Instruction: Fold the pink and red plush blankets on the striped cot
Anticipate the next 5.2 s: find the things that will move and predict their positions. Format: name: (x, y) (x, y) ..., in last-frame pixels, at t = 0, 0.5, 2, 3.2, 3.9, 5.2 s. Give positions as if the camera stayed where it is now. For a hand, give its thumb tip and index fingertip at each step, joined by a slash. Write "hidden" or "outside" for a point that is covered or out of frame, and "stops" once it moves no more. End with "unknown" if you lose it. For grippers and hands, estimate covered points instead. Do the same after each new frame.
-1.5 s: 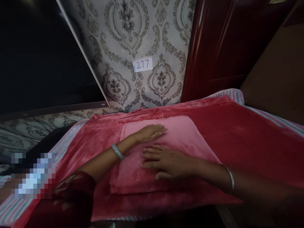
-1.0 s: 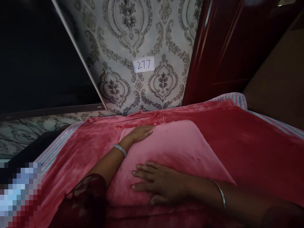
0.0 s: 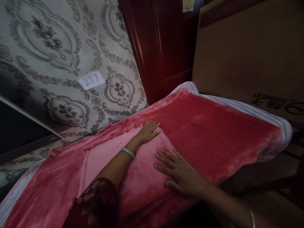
folded pink plush blanket: (134, 171) (134, 171) (139, 163) (139, 160) (142, 163) (140, 166)
left hand: (160, 131)/(159, 124) (152, 124)/(151, 122) (148, 122)/(148, 127) (148, 122)/(147, 127) (146, 124)/(145, 128) (110, 142)/(110, 139)
right hand: (162, 185)/(153, 167) (164, 189)/(154, 168) (154, 121)/(153, 121) (149, 121)/(153, 125) (151, 125)/(151, 126) (154, 124)/(154, 122)

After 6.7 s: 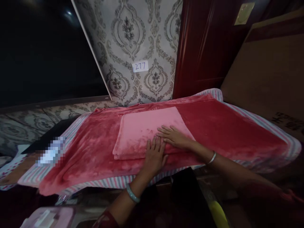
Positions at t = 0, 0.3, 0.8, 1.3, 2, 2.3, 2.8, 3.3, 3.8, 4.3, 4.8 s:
left hand: (166, 154)/(164, 141) (165, 155)/(165, 142) (179, 153)/(177, 138) (180, 159)/(181, 142) (164, 155)/(162, 140) (164, 160)/(163, 143) (164, 161)/(162, 144) (146, 160)/(146, 145) (146, 160)/(147, 145) (144, 161)/(143, 145) (147, 160)/(144, 145)
right hand: (162, 139)/(156, 133) (171, 123)/(169, 116) (160, 124)/(156, 118) (166, 115)/(165, 111) (145, 133)/(138, 128) (153, 117)/(152, 113) (156, 115)/(156, 111) (132, 131)/(128, 126) (140, 119)/(138, 116) (126, 136)/(120, 131) (125, 121)/(126, 118)

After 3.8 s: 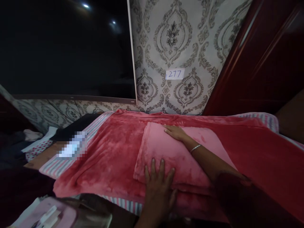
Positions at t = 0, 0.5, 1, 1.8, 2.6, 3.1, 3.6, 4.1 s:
left hand: (169, 186)/(174, 168) (167, 187)/(171, 167) (171, 187)/(170, 167) (178, 172)/(187, 161) (210, 133)/(208, 129) (213, 133)/(211, 126) (200, 152)/(203, 150) (189, 133)/(190, 129)
right hand: (164, 130)/(162, 125) (148, 148)/(142, 140) (148, 129)/(148, 125) (206, 177)/(197, 162) (204, 182)/(199, 162) (205, 180)/(199, 163) (187, 183)/(178, 167) (186, 192)/(178, 171)

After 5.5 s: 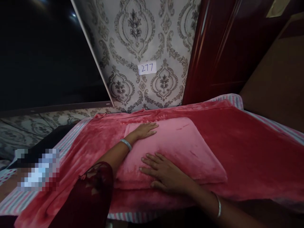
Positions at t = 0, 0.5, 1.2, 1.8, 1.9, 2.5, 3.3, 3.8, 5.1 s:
left hand: (156, 132)/(158, 126) (153, 128)/(154, 122) (145, 140)/(148, 132) (142, 129)/(143, 124) (142, 129)/(142, 123) (188, 136)/(191, 128) (190, 124)/(188, 118) (172, 136)/(174, 131) (149, 157)/(149, 146)
right hand: (150, 186)/(139, 170) (150, 186)/(140, 170) (132, 197)/(121, 178) (130, 195)/(121, 176) (135, 190)/(128, 173) (185, 179)/(176, 160) (187, 181)/(178, 160) (184, 170)/(175, 159) (192, 155)/(187, 143)

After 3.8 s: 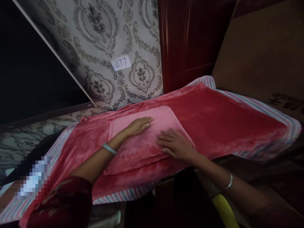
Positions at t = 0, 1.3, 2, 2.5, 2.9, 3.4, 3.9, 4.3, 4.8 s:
left hand: (151, 124)/(154, 119) (134, 146)/(134, 137) (125, 158)/(126, 147) (160, 161)/(158, 146) (160, 160)/(158, 146) (160, 158)/(158, 147) (154, 163)/(151, 151) (155, 163)/(151, 151) (149, 165)/(147, 154)
right hand: (160, 149)/(154, 143) (170, 137)/(167, 128) (175, 135)/(168, 127) (152, 136)/(146, 129) (162, 114)/(160, 110) (150, 121)/(147, 115) (141, 124)/(137, 118) (148, 115)/(148, 113) (132, 130)/(127, 125)

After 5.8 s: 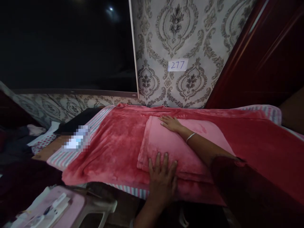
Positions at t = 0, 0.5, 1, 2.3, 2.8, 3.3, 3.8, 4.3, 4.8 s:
left hand: (176, 176)/(177, 162) (169, 175)/(166, 159) (167, 174)/(166, 159) (243, 192)/(238, 167) (239, 196)/(237, 170) (242, 198)/(240, 176) (204, 187)/(202, 165) (204, 187)/(201, 165) (195, 180)/(196, 166)
right hand: (160, 123)/(159, 118) (148, 145)/(142, 137) unknown

